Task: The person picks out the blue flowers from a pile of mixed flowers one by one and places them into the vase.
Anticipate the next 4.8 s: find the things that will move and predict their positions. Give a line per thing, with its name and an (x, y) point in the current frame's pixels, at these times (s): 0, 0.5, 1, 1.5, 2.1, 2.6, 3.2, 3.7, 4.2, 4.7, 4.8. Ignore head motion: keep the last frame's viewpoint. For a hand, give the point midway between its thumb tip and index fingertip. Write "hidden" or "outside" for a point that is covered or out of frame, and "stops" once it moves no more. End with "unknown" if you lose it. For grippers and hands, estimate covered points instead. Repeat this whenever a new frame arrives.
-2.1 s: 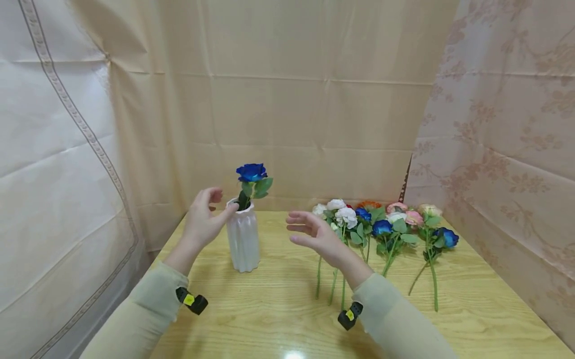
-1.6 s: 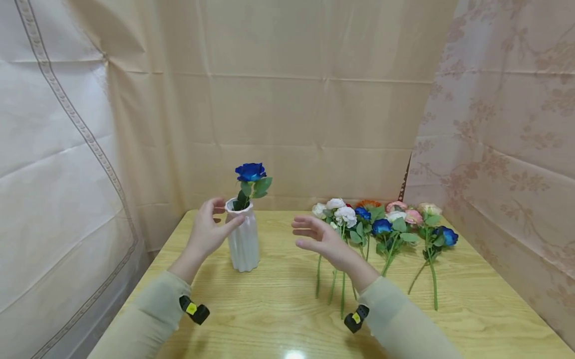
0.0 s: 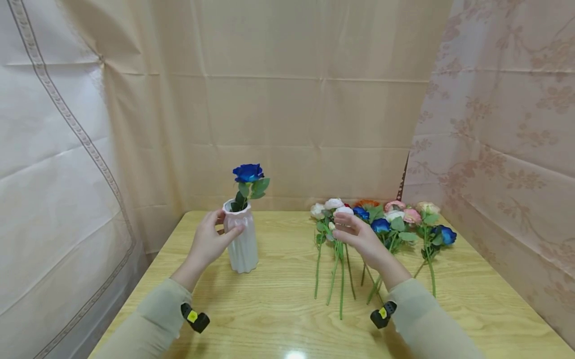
bunch of white flowers: (332, 236) (332, 236) (332, 236) (326, 235) (307, 238) (313, 237) (304, 237) stops
red flower: hidden (343, 210) (343, 210) (343, 210) (343, 210) (343, 210) (330, 224) stops
right hand: (335, 223) (352, 221) (348, 227) (326, 233) (305, 239) (329, 234) (306, 241) (313, 237) (340, 220) (353, 231) (354, 234)

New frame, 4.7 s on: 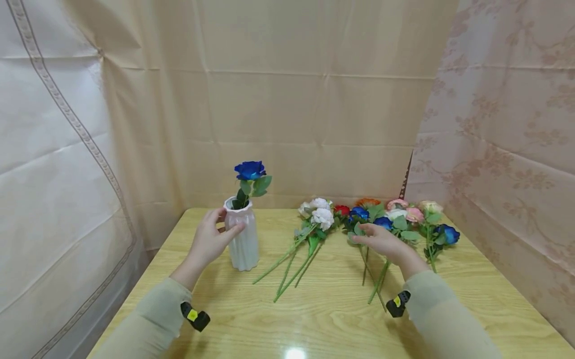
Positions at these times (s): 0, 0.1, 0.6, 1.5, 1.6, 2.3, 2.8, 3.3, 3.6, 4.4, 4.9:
right hand: (356, 230) (356, 233) (359, 242) (352, 243) (354, 237) (360, 223) (357, 243) (356, 257) (357, 264) stops

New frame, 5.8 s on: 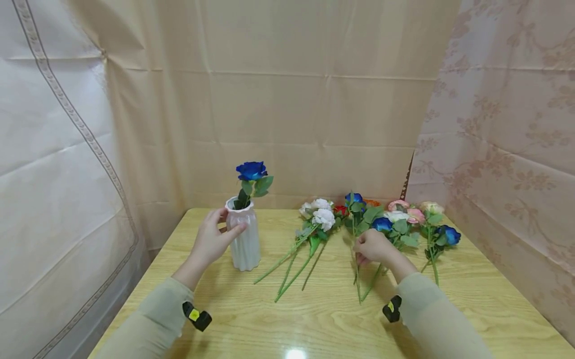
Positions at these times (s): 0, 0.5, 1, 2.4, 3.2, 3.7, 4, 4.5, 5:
blue rose: (353, 223) (356, 213) (358, 199) (357, 194) (353, 193) (349, 195) (345, 196) (339, 200) (330, 204)
left hand: (241, 217) (240, 216) (240, 216) (239, 211) (244, 201) (262, 207) (276, 210) (298, 215) (313, 217)
right hand: (357, 250) (355, 241) (355, 228) (350, 223) (347, 226) (343, 229) (340, 230) (334, 234) (326, 236)

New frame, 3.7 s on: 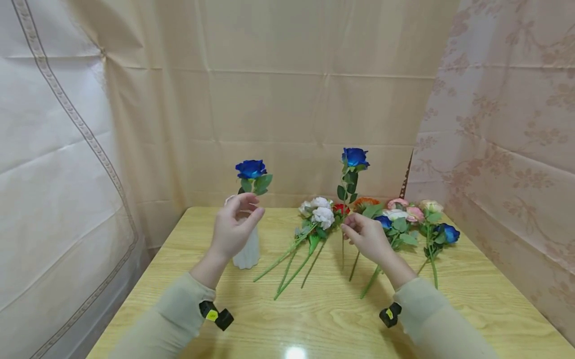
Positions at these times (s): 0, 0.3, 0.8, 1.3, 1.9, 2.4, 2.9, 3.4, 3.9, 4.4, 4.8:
blue rose: (349, 193) (344, 194) (338, 198) (329, 202) (321, 205) (317, 206) (315, 206) (311, 206) (306, 203) (296, 196) (287, 190)
left hand: (261, 205) (275, 208) (297, 213) (312, 216) (317, 217) (317, 220) (316, 220) (310, 219) (304, 217) (295, 211) (287, 206)
right hand: (342, 227) (339, 228) (333, 232) (325, 234) (319, 237) (316, 240) (314, 241) (317, 238) (323, 233) (325, 228) (320, 228)

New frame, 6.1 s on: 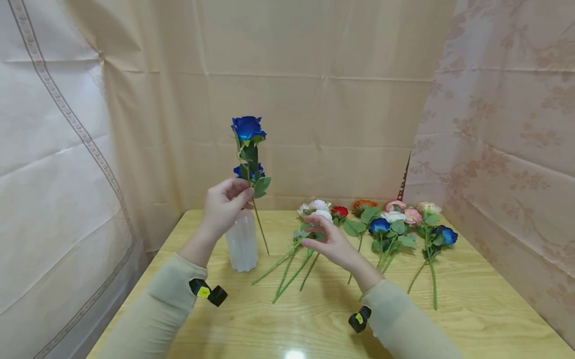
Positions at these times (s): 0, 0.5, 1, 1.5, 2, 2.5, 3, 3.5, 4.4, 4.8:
blue rose: (250, 177) (237, 170) (225, 158) (206, 146) (194, 136) (180, 125) (184, 128) (205, 143) (225, 167) (232, 175)
left hand: (254, 189) (241, 182) (228, 170) (211, 158) (200, 146) (189, 135) (192, 138) (209, 151) (227, 175) (233, 186)
right hand: (304, 229) (300, 227) (296, 226) (293, 225) (290, 222) (288, 217) (285, 217) (285, 220) (272, 223) (269, 226)

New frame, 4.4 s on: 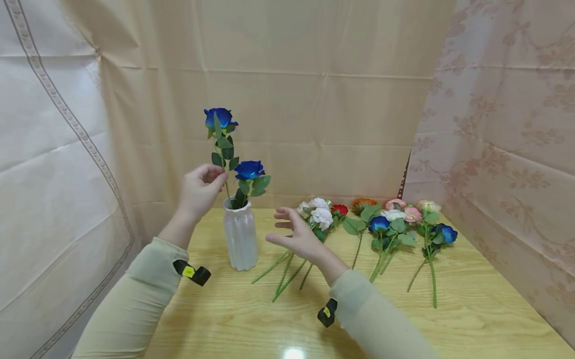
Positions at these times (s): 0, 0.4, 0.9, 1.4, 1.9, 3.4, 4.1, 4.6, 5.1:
blue rose: (225, 166) (232, 173) (233, 187) stops
left hand: (227, 174) (233, 184) (233, 196) (228, 197) (223, 196) (236, 211) stops
right hand: (273, 222) (269, 225) (267, 229) (268, 228) (277, 220) (313, 219) (339, 212) (361, 207) (375, 212)

